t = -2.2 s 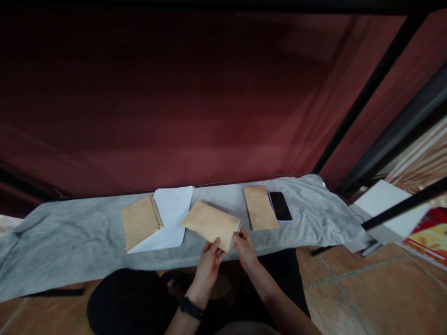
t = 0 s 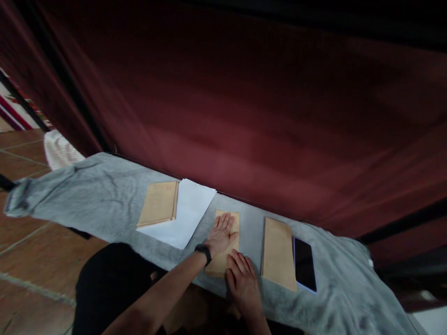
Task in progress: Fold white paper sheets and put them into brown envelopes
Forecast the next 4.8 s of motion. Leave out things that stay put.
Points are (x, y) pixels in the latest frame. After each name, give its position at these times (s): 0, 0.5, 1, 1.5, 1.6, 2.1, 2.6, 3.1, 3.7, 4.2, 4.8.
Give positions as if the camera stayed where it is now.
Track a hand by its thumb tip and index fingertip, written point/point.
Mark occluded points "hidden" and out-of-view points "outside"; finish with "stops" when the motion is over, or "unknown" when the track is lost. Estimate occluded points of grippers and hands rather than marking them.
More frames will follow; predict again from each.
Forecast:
left hand: (236, 234)/(234, 219) (237, 238)/(242, 228) (233, 264)/(238, 249) (228, 280)/(234, 264) (227, 279)/(234, 267) (226, 278)/(233, 269) (226, 277)/(233, 269) (227, 277)/(233, 270) (224, 274)/(233, 269) (235, 243)/(236, 229) (239, 243)/(242, 232)
right hand: (230, 273)/(226, 257) (232, 272)/(228, 259) (237, 270)/(231, 259) (236, 268)/(231, 260) (235, 265)/(230, 256) (224, 247)/(222, 234) (224, 231)/(225, 219) (225, 231)/(226, 218) (227, 257)/(225, 242) (228, 278)/(224, 262) (229, 275)/(225, 263)

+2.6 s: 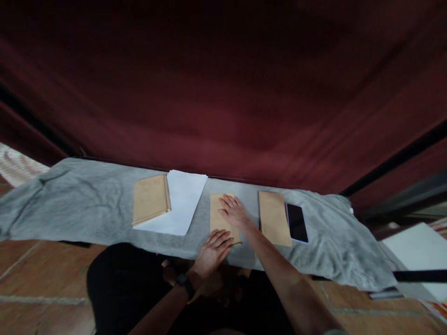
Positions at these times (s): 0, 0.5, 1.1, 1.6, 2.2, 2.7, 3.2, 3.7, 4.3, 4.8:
left hand: (229, 249)/(234, 241) (229, 249)/(235, 242) (226, 247)/(233, 241) (233, 219)/(232, 207) (236, 219)/(238, 209) (228, 239)/(232, 229) (218, 248)/(226, 236) (233, 262)/(237, 245) (231, 271)/(231, 248) (223, 258)/(232, 250)
right hand: (221, 211)/(220, 201) (221, 211)/(221, 200) (227, 233)/(223, 221) (230, 250)/(225, 238) (231, 247)/(226, 238) (232, 244)/(226, 239) (231, 256)/(225, 244) (237, 261)/(233, 245) stops

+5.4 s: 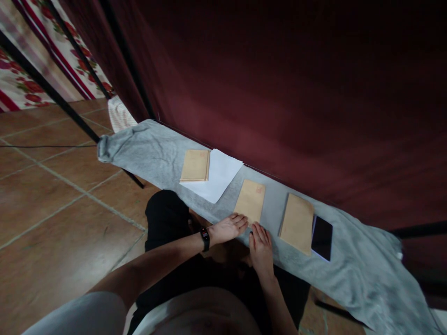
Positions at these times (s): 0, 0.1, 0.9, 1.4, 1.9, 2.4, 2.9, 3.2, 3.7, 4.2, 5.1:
left hand: (241, 230)/(250, 228) (243, 236)/(252, 228) (244, 245)/(253, 230) (244, 241)/(252, 229) (241, 239)/(252, 230) (241, 232)/(251, 229) (241, 231)/(252, 229) (242, 231)/(251, 229) (242, 231)/(251, 229) (242, 237)/(250, 228) (244, 237)/(252, 227)
right hand: (252, 237)/(251, 226) (251, 236)/(250, 224) (249, 201)/(252, 191) (249, 194)/(254, 186) (249, 194)/(254, 186) (249, 194)/(254, 186) (249, 194)/(254, 186) (249, 194)/(254, 186) (251, 201)/(256, 192) (252, 223)/(255, 210) (251, 196)/(257, 189)

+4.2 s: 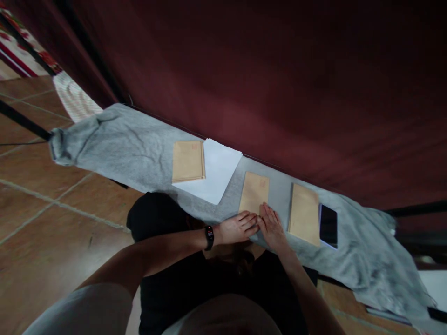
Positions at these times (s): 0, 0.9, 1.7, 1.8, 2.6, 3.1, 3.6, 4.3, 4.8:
left hand: (250, 238)/(258, 228) (254, 238)/(261, 226) (252, 230)/(260, 221) (251, 227)/(260, 218) (266, 200)/(269, 188) (266, 192)/(270, 180) (260, 206)/(268, 201) (253, 238)/(262, 219) (243, 238)/(257, 223)
right hand: (259, 221)/(260, 207) (255, 191)/(260, 182) (254, 233)/(259, 217) (254, 236)/(260, 220) (253, 236)/(261, 219) (253, 235)/(258, 219) (252, 235)/(257, 221) (253, 238)/(259, 223) (261, 240)/(265, 225)

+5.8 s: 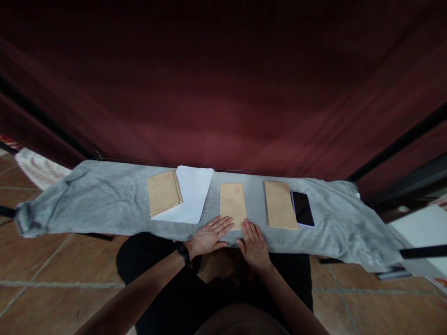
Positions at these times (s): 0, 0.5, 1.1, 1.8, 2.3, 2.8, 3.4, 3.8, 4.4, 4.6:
left hand: (227, 246)/(233, 227) (239, 230)/(239, 214) (246, 200)/(244, 187) (244, 206)/(247, 196) (245, 218)/(246, 208) (246, 236)/(248, 220) (231, 233)/(235, 218) (230, 232)/(235, 218) (235, 227)/(233, 212) (245, 218)/(243, 205)

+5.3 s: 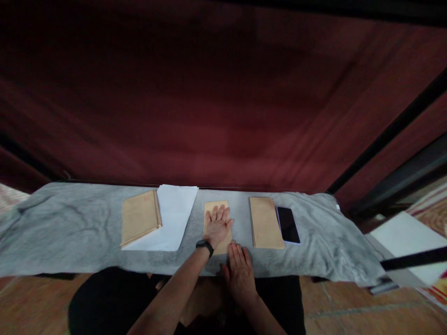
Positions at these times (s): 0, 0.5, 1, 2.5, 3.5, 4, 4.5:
left hand: (230, 222)/(229, 210) (227, 225)/(228, 214) (223, 245)/(226, 234) (209, 262)/(213, 247) (211, 247)/(208, 235) (219, 244)/(213, 230) (208, 247)/(210, 230)
right hand: (225, 264)/(229, 247) (225, 265)/(229, 247) (225, 268)/(229, 248) (219, 271)/(220, 251) (225, 260)/(224, 245) (224, 248)/(221, 250) (227, 255)/(221, 254)

